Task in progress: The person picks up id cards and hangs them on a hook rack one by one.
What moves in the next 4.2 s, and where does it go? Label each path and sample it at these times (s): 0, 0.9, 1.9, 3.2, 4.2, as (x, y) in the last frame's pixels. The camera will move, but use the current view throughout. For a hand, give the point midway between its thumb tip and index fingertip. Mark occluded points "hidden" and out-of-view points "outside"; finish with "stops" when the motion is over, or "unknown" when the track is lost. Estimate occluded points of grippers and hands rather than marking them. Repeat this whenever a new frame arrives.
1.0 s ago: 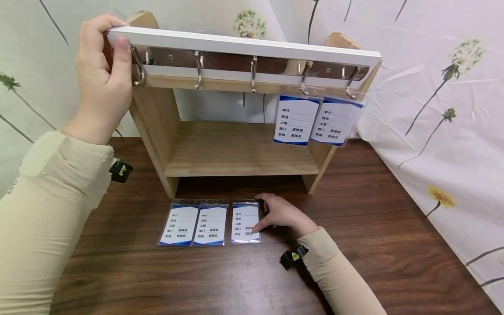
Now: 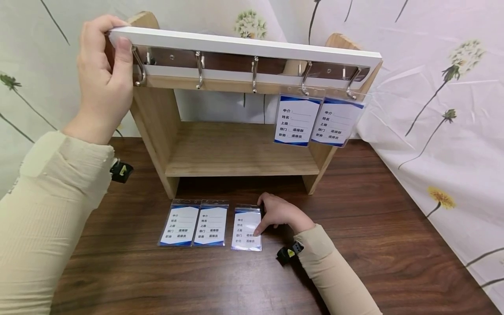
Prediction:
blue and white ID card: (247, 228) (248, 230) (242, 229) (243, 179) (250, 133)
right hand: (245, 218) (246, 220) (236, 210) (240, 162) (251, 112)

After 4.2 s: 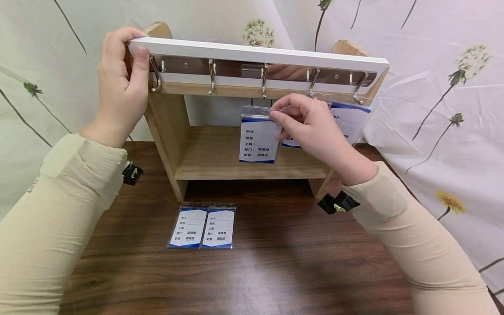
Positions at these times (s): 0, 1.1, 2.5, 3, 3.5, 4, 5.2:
blue and white ID card: (260, 136) (260, 127) (261, 125) (261, 122) stops
right hand: (261, 116) (259, 97) (259, 95) (259, 94) (258, 94) (264, 97) (277, 120)

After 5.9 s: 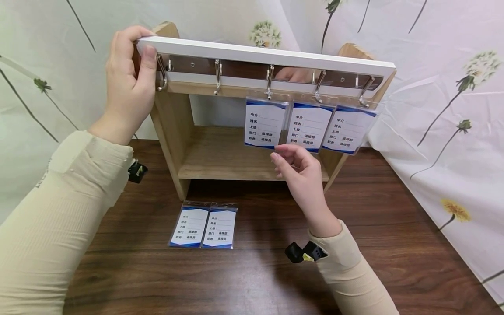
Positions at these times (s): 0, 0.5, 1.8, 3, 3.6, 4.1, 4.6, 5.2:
right hand: (264, 153) (248, 170) (223, 198) (219, 212) stops

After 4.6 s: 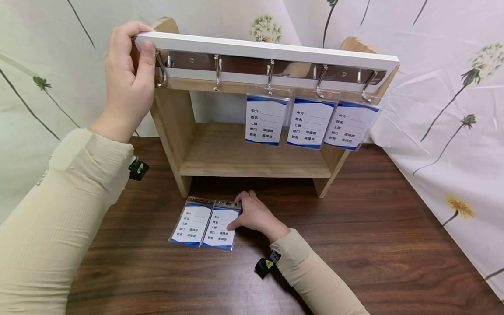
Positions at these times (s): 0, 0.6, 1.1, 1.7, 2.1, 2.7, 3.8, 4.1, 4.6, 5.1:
blue and white ID card: (221, 226) (222, 224) (222, 223) (219, 220) (220, 209) (222, 199) (221, 134) (217, 123) stops
right hand: (221, 214) (223, 212) (224, 211) (212, 205) (213, 190) (212, 178) (217, 109) (213, 96) (209, 90) (211, 90)

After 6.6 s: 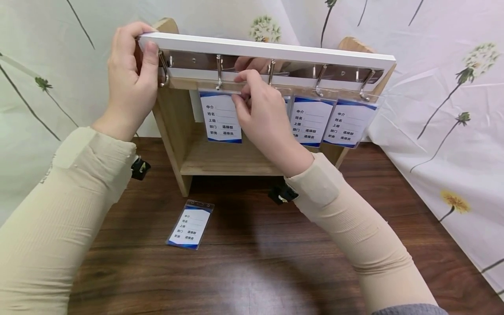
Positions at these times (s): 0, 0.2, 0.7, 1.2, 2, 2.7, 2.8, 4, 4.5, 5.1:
right hand: (226, 88) (228, 92) (230, 113) (215, 151) (188, 198) (188, 210) (188, 211) (189, 220) (190, 216) (185, 213)

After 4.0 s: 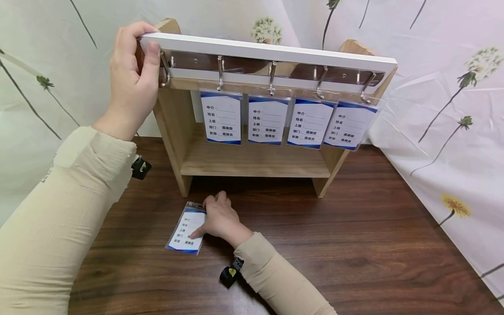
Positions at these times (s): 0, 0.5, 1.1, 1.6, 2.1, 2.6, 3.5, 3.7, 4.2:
blue and white ID card: (187, 229) (189, 233) (189, 234) (192, 225) (192, 201) (190, 174) (180, 131) (174, 124) (171, 118)
right hand: (189, 220) (190, 216) (185, 213) (186, 203) (186, 182) (183, 153) (172, 104) (169, 96) (164, 86)

